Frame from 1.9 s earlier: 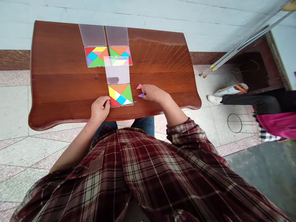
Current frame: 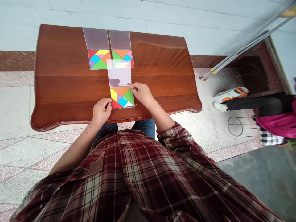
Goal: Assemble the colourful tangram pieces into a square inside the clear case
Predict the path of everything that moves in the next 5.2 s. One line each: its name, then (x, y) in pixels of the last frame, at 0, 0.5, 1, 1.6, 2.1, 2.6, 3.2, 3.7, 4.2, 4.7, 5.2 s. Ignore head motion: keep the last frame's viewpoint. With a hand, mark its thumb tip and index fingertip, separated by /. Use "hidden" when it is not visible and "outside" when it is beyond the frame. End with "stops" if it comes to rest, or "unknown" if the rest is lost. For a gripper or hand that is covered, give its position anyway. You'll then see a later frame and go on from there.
small pink triangle: (141, 90) (141, 91) (133, 98) (128, 104) stops
right hand: (133, 90)/(129, 92) (141, 92)/(141, 91) (131, 98)/(134, 100) (129, 102)/(127, 105) (130, 101)/(127, 105) (133, 101)/(129, 103) (142, 101)/(138, 102) (136, 104)/(132, 103) (120, 115)/(122, 105) (121, 114)/(123, 104) (122, 111)/(124, 101)

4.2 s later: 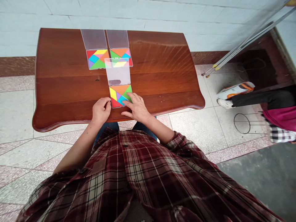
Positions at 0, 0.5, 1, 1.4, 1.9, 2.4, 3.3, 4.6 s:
left hand: (108, 103)/(112, 103) (109, 103)/(112, 103) (108, 103)/(111, 103) (107, 103)/(110, 102) (111, 78)/(103, 69) (108, 81)/(105, 72) (108, 81)/(105, 75) (106, 87)/(105, 82)
right hand: (121, 114)/(122, 104) (121, 113)/(123, 103) (122, 110)/(124, 100) (137, 93)/(137, 89) (140, 93)/(138, 91) (139, 93)/(137, 92) (140, 92)/(137, 93) (131, 94)/(129, 90)

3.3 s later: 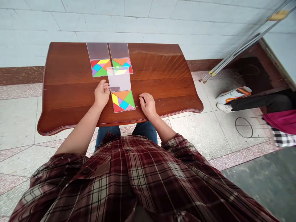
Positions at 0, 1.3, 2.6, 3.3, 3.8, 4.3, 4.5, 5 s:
clear plastic tangram case: (121, 93) (120, 94) (129, 88) (146, 63) (142, 60) stops
clear plastic tangram case: (121, 59) (121, 59) (121, 59) (120, 58) (121, 65) (122, 83) (123, 89) (120, 93)
left hand: (110, 87)/(108, 81) (108, 92)/(108, 88) (116, 83)/(116, 81) (121, 78)/(120, 78) (119, 86)/(122, 87) (120, 104)/(123, 106) (123, 111)/(125, 113) (118, 105)/(114, 97)
right hand: (141, 97)/(138, 97) (132, 98)/(130, 95) (138, 100)/(137, 102) (153, 73)/(152, 75) (151, 73)/(148, 72) (143, 86)/(142, 84) (134, 100)/(131, 98) (133, 106)/(130, 103)

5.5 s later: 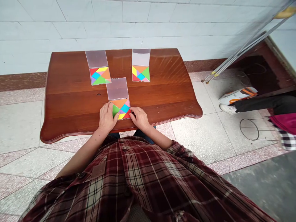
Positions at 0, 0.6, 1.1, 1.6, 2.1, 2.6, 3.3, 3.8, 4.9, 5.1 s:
left hand: (119, 113)/(113, 103) (113, 113)/(112, 103) (112, 113)/(112, 103) (108, 112)/(109, 104) (108, 112)/(109, 104) (110, 113)/(112, 106) (110, 113)/(112, 106) (110, 113)/(112, 105) (115, 114)/(117, 105) (115, 113)/(117, 105)
right hand: (130, 113)/(128, 111) (131, 113)/(129, 111) (132, 113)/(129, 111) (132, 113)/(129, 111) (133, 111)/(130, 109) (132, 112)/(130, 109) (130, 109)/(128, 104) (125, 106)/(122, 99) (126, 111)/(126, 103) (127, 111)/(127, 108)

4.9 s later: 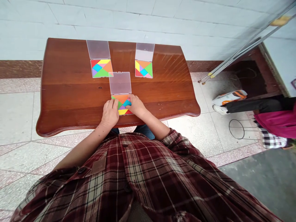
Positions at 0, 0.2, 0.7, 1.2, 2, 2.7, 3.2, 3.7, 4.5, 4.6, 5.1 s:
blue square piece: (128, 103) (128, 103) (141, 100) stops
yellow parallelogram piece: (123, 112) (123, 112) (123, 112) (123, 112) (119, 114) (138, 98) (147, 98) stops
small purple triangle: (123, 107) (123, 107) (123, 107) (123, 107) (121, 110) (143, 95) (149, 97) stops
large orange triangle: (122, 98) (122, 98) (122, 98) (122, 98) (122, 98) (122, 98) (122, 98) (121, 99) (122, 96) (122, 96) (155, 92)
right hand: (127, 107)/(127, 99) (127, 107)/(128, 104) (143, 100)/(142, 98) (122, 113)/(122, 104) (122, 113)/(121, 111) (140, 99)/(141, 98) (149, 99)/(151, 96) (125, 101)/(122, 96) (123, 96)/(121, 97) (122, 95)/(121, 98) (157, 92)/(158, 89)

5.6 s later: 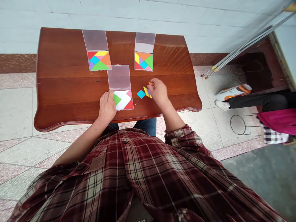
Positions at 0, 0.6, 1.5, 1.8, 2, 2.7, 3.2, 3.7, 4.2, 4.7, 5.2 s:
small pink triangle: (129, 93) (129, 92) (147, 89) (154, 88) stops
large green triangle: (117, 99) (117, 99) (117, 99) (116, 100) (116, 101) (161, 89) stops
red triangle piece: (130, 106) (130, 106) (130, 106) (130, 106) (130, 106) (130, 106) (130, 106) (128, 108) (128, 110) (127, 96) (127, 93)
right hand: (148, 87)/(148, 83) (132, 93)/(129, 92) (149, 87)/(146, 86) (118, 101)/(118, 95) (117, 101)/(118, 96) (162, 86)/(162, 91) (134, 103)/(130, 99) (129, 109)/(129, 108) (131, 109)/(130, 110) (128, 96)/(129, 95) (129, 94)/(127, 92)

